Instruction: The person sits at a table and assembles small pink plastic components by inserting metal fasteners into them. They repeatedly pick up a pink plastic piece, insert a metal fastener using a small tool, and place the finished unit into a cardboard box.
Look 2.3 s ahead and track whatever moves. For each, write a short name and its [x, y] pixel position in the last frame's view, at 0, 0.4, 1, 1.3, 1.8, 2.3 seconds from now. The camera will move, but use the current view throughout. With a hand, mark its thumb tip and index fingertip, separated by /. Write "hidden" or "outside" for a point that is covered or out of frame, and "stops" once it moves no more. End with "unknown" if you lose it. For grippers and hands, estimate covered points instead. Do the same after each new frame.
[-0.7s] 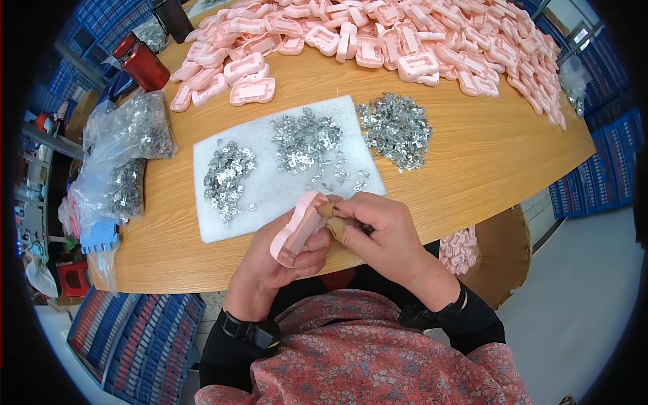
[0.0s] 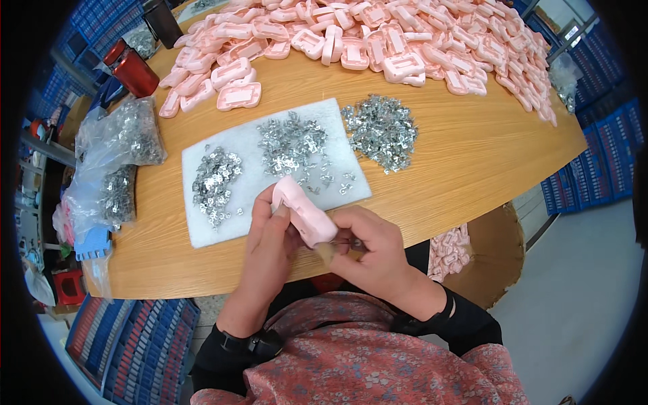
pink plastic shell: [304, 213] [307, 286] [278, 255] [276, 252] [276, 250] [266, 242]
metal tweezers: [347, 243] [349, 274] [352, 149] [348, 142] [345, 146] [344, 175]
left hand: [285, 204]/[289, 184] [319, 261]/[337, 231] [273, 232]/[306, 220] [279, 241]/[303, 223] [283, 241]/[303, 221] [275, 233]/[290, 209]
right hand: [323, 251]/[324, 222] [341, 287]/[333, 268] [348, 159]/[345, 147] [342, 151]/[342, 141] [338, 160]/[339, 150] [339, 187]/[338, 173]

